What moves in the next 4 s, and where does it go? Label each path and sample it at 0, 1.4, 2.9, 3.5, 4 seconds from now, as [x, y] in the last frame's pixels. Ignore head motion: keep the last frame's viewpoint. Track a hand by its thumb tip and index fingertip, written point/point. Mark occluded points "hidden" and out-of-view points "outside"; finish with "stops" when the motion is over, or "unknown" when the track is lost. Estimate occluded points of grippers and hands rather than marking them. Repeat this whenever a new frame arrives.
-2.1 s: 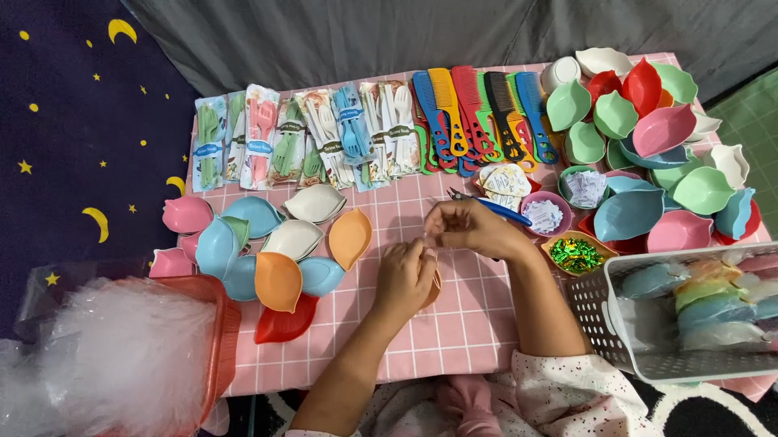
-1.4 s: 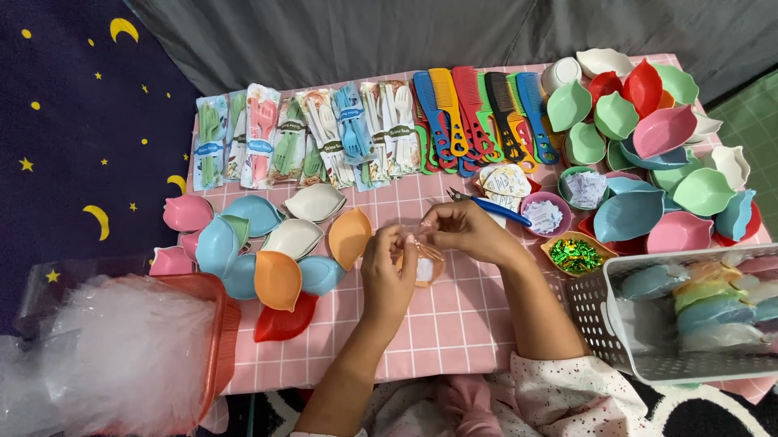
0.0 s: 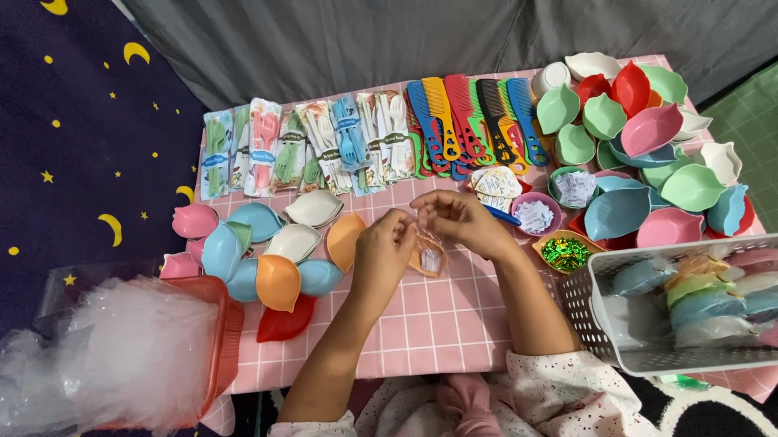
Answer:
orange leaf-shaped dish in clear plastic bag: [425, 254] [415, 245] [425, 264] [407, 248] [423, 269]
blue-handled wire cutters: [498, 214] [498, 214] [498, 214] [498, 214] [459, 216]
left hand: [412, 228]/[412, 224] [418, 229]/[409, 211] [426, 223]/[435, 228] [393, 206]/[400, 215] [431, 222]/[435, 233]
right hand: [419, 225]/[410, 209] [420, 220]/[416, 207] [428, 217]/[426, 220] [485, 172]/[483, 165] [457, 245]/[478, 202]

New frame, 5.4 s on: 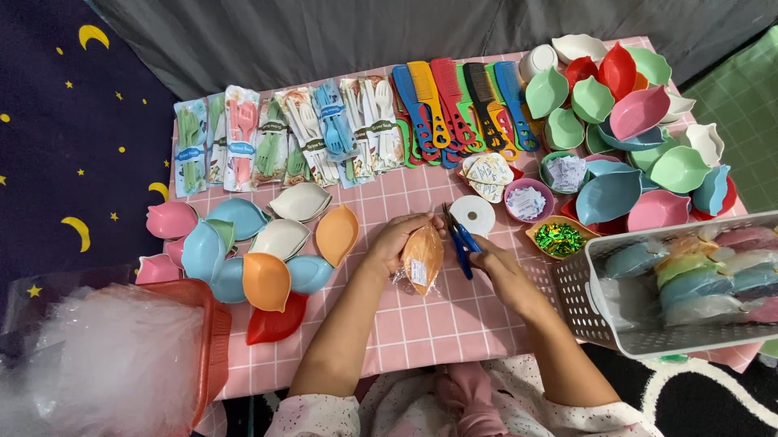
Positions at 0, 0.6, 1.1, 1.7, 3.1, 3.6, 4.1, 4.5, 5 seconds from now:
orange leaf-shaped dish in clear plastic bag: [422, 257] [412, 261] [408, 263] [400, 262] [393, 256] [393, 255] [389, 258] stops
blue-handled wire cutters: [459, 238] [478, 227] [452, 219] [450, 221] [448, 232] [448, 232] [445, 238] [443, 239] [445, 245]
left hand: [437, 213]/[442, 222] [429, 219]/[433, 229] [432, 224]/[435, 230] [420, 226]/[426, 229] [411, 215]/[414, 222] [413, 218]/[416, 222] [411, 218]/[416, 224] [410, 219]/[415, 223] [406, 209]/[413, 215]
right hand: [471, 257]/[451, 240] [482, 259]/[471, 230] [454, 237]/[433, 222] [450, 235]/[434, 227] [456, 249]/[455, 254] [450, 249]/[448, 247] [443, 253]/[451, 257] [441, 252]/[449, 253] [441, 267]/[465, 236]

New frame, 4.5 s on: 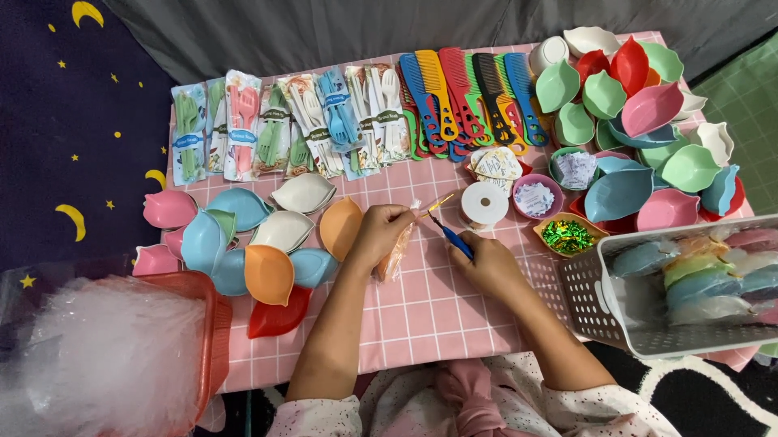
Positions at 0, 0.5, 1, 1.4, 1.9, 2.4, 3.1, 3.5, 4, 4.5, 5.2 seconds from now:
orange leaf-shaped dish in clear plastic bag: [393, 254] [392, 249] [405, 236] [413, 238] [411, 234] [426, 239] [423, 236] stops
blue-handled wire cutters: [451, 235] [453, 242] [474, 199] [470, 196] [484, 192] stops
gold twist tie: [435, 205] [420, 209] [417, 198] [426, 202] [423, 196] [412, 204] [416, 206] [416, 206] [419, 204] hidden hidden
left hand: [417, 214]/[422, 218] [414, 204]/[421, 210] [409, 198]/[416, 203] [421, 201]/[427, 209] [415, 203]/[417, 210] [409, 198]/[415, 201] [415, 206]/[415, 200] [412, 207]/[414, 197] [415, 205]/[418, 197] [419, 204]/[414, 195] [425, 203]/[424, 198]
right hand: [448, 249]/[455, 249] [448, 264]/[472, 233] [469, 222]/[499, 190] [455, 218]/[494, 181] [434, 194]/[434, 192] [416, 208]/[417, 207] [424, 201]/[419, 199] stops

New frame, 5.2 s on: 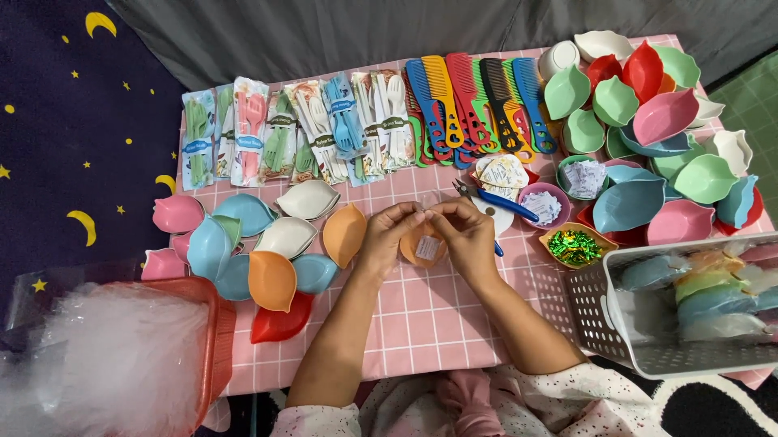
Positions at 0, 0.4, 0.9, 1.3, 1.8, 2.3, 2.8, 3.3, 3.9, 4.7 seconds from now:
orange leaf-shaped dish in clear plastic bag: [423, 244] [421, 248] [424, 247] [430, 248] [428, 243] [427, 239] [432, 232] [428, 232] [426, 249] [386, 228]
left hand: [427, 213]/[427, 208] [421, 214]/[424, 210] [429, 223]/[427, 215] [431, 221]/[428, 217] [429, 217]/[426, 214] [417, 205]/[415, 207] [423, 213]/[418, 218] [417, 211]/[414, 215] [423, 214]/[422, 203] [354, 192]/[359, 201]
right hand: [425, 213]/[426, 209] [436, 207]/[426, 193] [432, 210]/[432, 213] [433, 211]/[437, 213] [436, 207]/[437, 210] [430, 220]/[427, 215] [421, 222]/[428, 222] [423, 222]/[429, 225] [434, 205]/[431, 208] [425, 237]/[425, 217]

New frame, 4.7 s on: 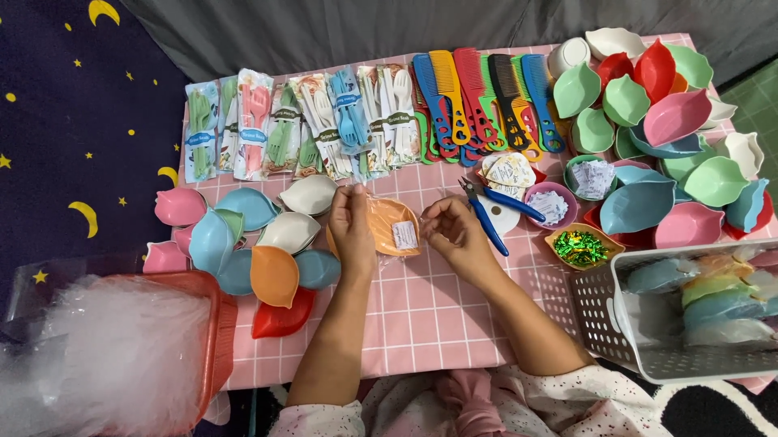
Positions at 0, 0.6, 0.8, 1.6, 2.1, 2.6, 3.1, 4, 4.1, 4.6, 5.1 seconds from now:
orange leaf-shaped dish in clear plastic bag: [391, 227] [421, 236] [419, 238] [426, 238] [433, 233] [437, 233] [444, 240] [461, 203] [460, 204] [453, 206] [449, 211]
left hand: [360, 190]/[365, 200] [412, 203]/[410, 198] [412, 205]/[406, 198] [441, 222]/[438, 213] [437, 223]/[436, 217] [432, 217]/[435, 213] [443, 220]/[445, 212] [463, 230]/[432, 182] [460, 230]/[434, 185] [436, 225]/[429, 186] [443, 226]/[423, 191]
right hand: [430, 237]/[431, 216] [427, 217]/[425, 214] [427, 220]/[424, 217] [431, 216]/[444, 186] [444, 211]/[442, 210] [439, 210]/[439, 208] [445, 208]/[445, 204] [525, 176]/[524, 176] [524, 175]/[524, 175] [511, 177]/[511, 179] [484, 188]/[500, 183]

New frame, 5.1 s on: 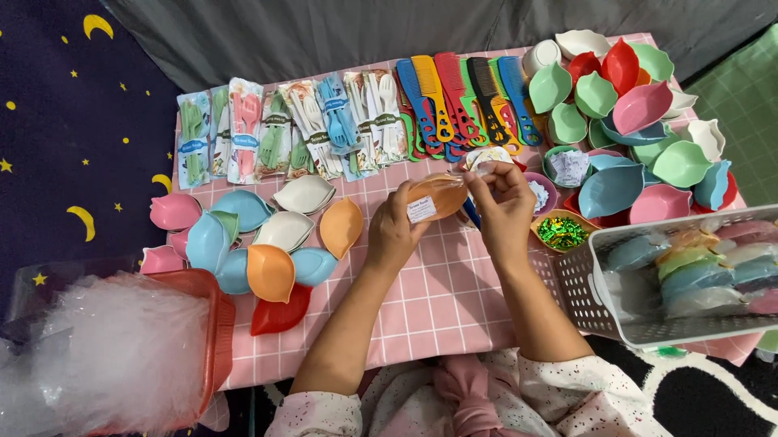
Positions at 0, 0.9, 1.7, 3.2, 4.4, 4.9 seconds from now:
orange leaf-shaped dish in clear plastic bag: [435, 199] [446, 204] [458, 206] [497, 224] [646, 276] [639, 275]
left hand: [431, 216]/[410, 182] [438, 231]/[429, 182] [424, 214]/[440, 190] [401, 199]/[407, 193] stops
right hand: [467, 174]/[481, 169] [484, 172]/[484, 166] [489, 170]/[493, 162] [528, 223]/[530, 226] [668, 275]/[671, 266] [659, 266]/[666, 261]

